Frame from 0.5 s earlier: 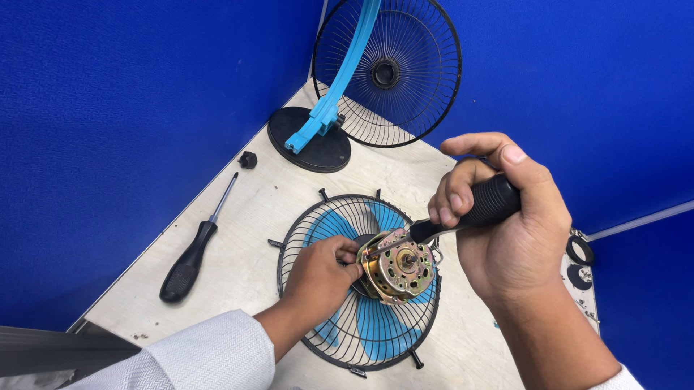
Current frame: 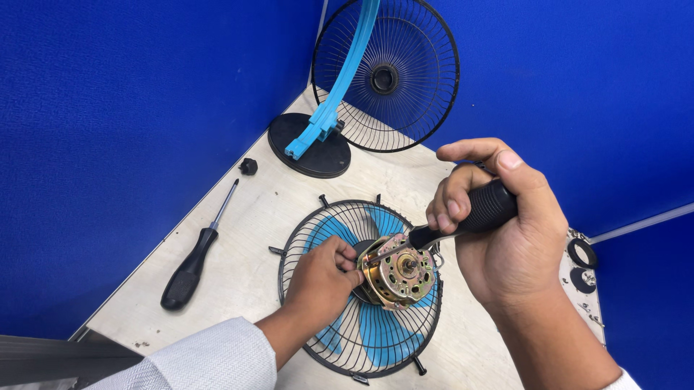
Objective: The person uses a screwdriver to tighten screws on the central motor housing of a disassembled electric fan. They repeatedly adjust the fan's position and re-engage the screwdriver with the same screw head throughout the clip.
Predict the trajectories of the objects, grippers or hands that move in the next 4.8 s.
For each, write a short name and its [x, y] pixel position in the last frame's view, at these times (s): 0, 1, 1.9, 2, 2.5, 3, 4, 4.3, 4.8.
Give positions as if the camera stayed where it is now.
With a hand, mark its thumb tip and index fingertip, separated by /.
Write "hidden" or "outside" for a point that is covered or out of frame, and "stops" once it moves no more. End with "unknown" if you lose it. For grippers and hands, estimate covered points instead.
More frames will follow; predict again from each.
black-handled screwdriver: [464, 227] [496, 241] [459, 275] [459, 269] [483, 262] [518, 337] [474, 316] [522, 271] [454, 226]
brass-colored fan motor: [399, 271] [401, 264] [389, 254] [391, 250] [414, 264] [414, 264] [411, 269] [406, 274] [391, 281]
left hand: [361, 275]/[354, 263] [356, 269]/[358, 266] [357, 261]/[363, 273] [356, 259]/[363, 273] [363, 256]/[367, 256] [484, 335]/[483, 332] [411, 235]/[401, 239] [397, 251]/[389, 244] [358, 252]/[367, 253]

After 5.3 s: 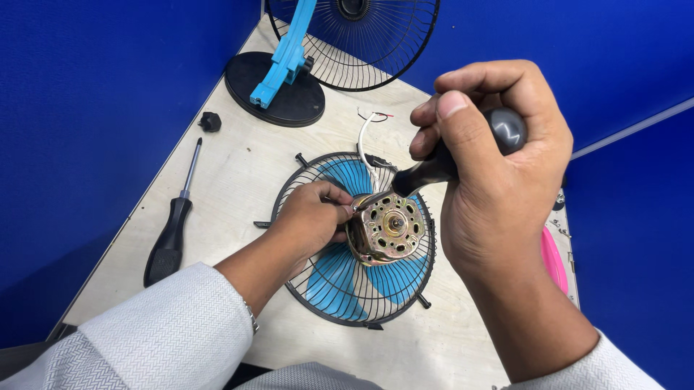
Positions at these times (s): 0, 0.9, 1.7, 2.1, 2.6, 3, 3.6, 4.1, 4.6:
black-handled screwdriver: [434, 167] [439, 163] [445, 169] [422, 152] [420, 147] [430, 156] [424, 138] [427, 141] [417, 134]
left hand: [348, 208]/[354, 206] [349, 208]/[355, 205] [351, 207]/[356, 203] [344, 208]/[348, 204] [344, 212]/[349, 217] stops
right hand: [450, 96]/[450, 86] [504, 100]/[451, 122] [583, 73]/[477, 111] [484, 79]/[452, 82] [533, 61]/[459, 76] [494, 65]/[465, 87] [521, 45]/[455, 55] [498, 50]/[464, 73] [506, 55]/[447, 55]

